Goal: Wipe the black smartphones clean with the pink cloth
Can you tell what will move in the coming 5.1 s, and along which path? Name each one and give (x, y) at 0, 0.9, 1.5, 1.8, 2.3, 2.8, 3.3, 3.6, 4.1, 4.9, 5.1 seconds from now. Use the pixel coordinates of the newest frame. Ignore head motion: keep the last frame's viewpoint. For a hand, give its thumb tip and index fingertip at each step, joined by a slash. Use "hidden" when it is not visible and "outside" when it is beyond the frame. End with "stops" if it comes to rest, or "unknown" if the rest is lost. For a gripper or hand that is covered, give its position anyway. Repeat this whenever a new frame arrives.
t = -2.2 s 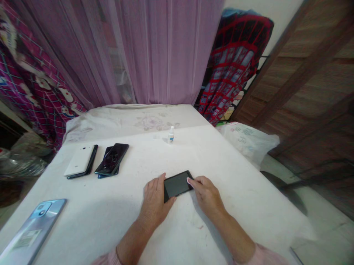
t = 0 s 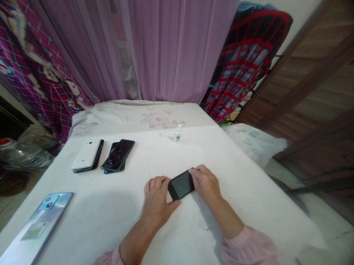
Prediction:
small pink cloth: (191, 172) (173, 185) (175, 188) (198, 178) (181, 194) (182, 192) (170, 180) (175, 198) (179, 175) (197, 171) (193, 166)
right hand: (192, 172)/(189, 173) (175, 185)/(174, 188) (177, 190)/(175, 192) (200, 180)/(196, 180) (185, 196)/(180, 195) (186, 194)/(182, 195) (172, 182)/(170, 183) (178, 198)/(176, 201) (183, 177)/(178, 178) (199, 172)/(195, 174) (196, 167)/(192, 169)

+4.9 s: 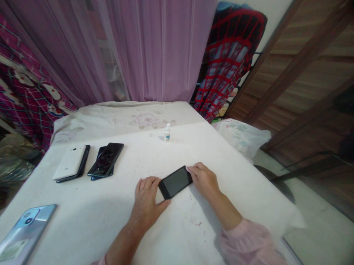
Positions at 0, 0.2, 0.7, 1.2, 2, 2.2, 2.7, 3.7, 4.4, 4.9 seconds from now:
black smartphone: (176, 182) (175, 182) (176, 181) (176, 181) (177, 178) (176, 180) (175, 182) (176, 179) (175, 168) (169, 170)
small pink cloth: (188, 169) (184, 164) (183, 184) (191, 172) (162, 183) (168, 193) (186, 167) (193, 175) (161, 178) (186, 158)
left hand: (165, 197)/(162, 181) (165, 197)/(162, 181) (165, 197)/(162, 181) (165, 197)/(162, 181) (163, 197)/(161, 181) (165, 197)/(162, 181) (165, 198)/(162, 180) (167, 194)/(165, 181) (159, 182)/(161, 183) (159, 180)/(159, 185)
right hand: (190, 169)/(186, 171) (186, 165)/(183, 167) (187, 187)/(181, 186) (193, 173)/(190, 175) (165, 187)/(164, 190) (171, 194)/(168, 196) (188, 168)/(185, 170) (194, 172)/(189, 169) (167, 180)/(159, 178) (188, 157)/(184, 155)

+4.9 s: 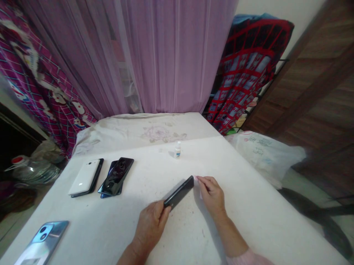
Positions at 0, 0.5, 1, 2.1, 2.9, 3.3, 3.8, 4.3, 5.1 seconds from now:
black smartphone: (179, 194) (184, 201) (183, 201) (185, 207) (183, 208) (183, 207) (183, 206) stops
small pink cloth: (198, 181) (206, 190) (198, 186) (196, 203) (196, 207) (191, 191) (195, 200) (196, 203) (201, 196)
left hand: (168, 206)/(167, 211) (168, 219)/(176, 210) (173, 217)/(163, 195) (189, 217)/(183, 196) (187, 218)/(180, 197) (185, 219)/(180, 197) (186, 218)/(180, 195) (188, 217)/(180, 194) (184, 219)/(175, 191)
right hand: (200, 180)/(196, 177) (204, 179)/(202, 176) (199, 186)/(194, 184) (202, 210)/(193, 203) (202, 212)/(194, 207) (197, 195)/(189, 192) (199, 203)/(193, 199) (200, 205)/(195, 201) (197, 187)/(196, 186)

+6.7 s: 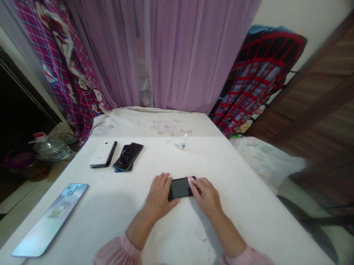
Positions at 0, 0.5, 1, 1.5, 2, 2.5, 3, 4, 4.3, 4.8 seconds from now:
small pink cloth: (191, 182) (189, 177) (194, 177) (192, 176) (191, 178) (193, 182) (189, 190) (198, 186) (176, 195) (175, 193)
right hand: (193, 184)/(189, 183) (190, 179)/(187, 178) (195, 179)/(191, 177) (194, 179)/(190, 177) (195, 182)/(189, 179) (196, 187)/(190, 182) (194, 193)/(187, 187) (201, 191)/(195, 186) (180, 199)/(173, 196) (179, 196)/(173, 195)

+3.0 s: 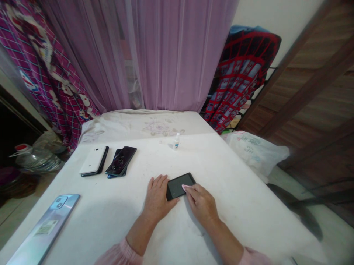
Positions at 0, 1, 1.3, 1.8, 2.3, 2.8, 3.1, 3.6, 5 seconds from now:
small pink cloth: (185, 188) (193, 183) (172, 194) (171, 193) (171, 188) (174, 181) (176, 180) (183, 175) (196, 179)
left hand: (176, 198)/(171, 181) (171, 200)/(167, 182) stops
right hand: (190, 190)/(183, 185) (196, 187)/(190, 183) (177, 198)/(170, 195) (175, 195)/(169, 194) (173, 189)/(169, 190) (177, 182)/(173, 182) (178, 183)/(174, 182) (184, 177)/(181, 177) (199, 183)/(194, 181)

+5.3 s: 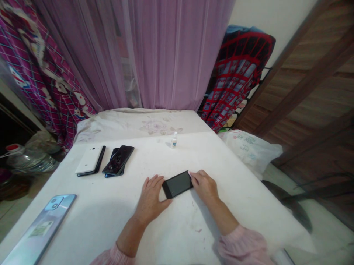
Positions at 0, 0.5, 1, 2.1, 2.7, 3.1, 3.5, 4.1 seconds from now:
small pink cloth: (190, 174) (169, 179) (182, 172) (168, 181) (171, 187) (192, 182) (183, 182) (175, 180)
right hand: (193, 176)/(189, 175) (173, 183)/(168, 182) (184, 175)/(180, 175) (171, 182)/(167, 181) (176, 190)/(169, 186) (194, 186)/(188, 182) (186, 186)/(180, 183) (179, 183)/(173, 181)

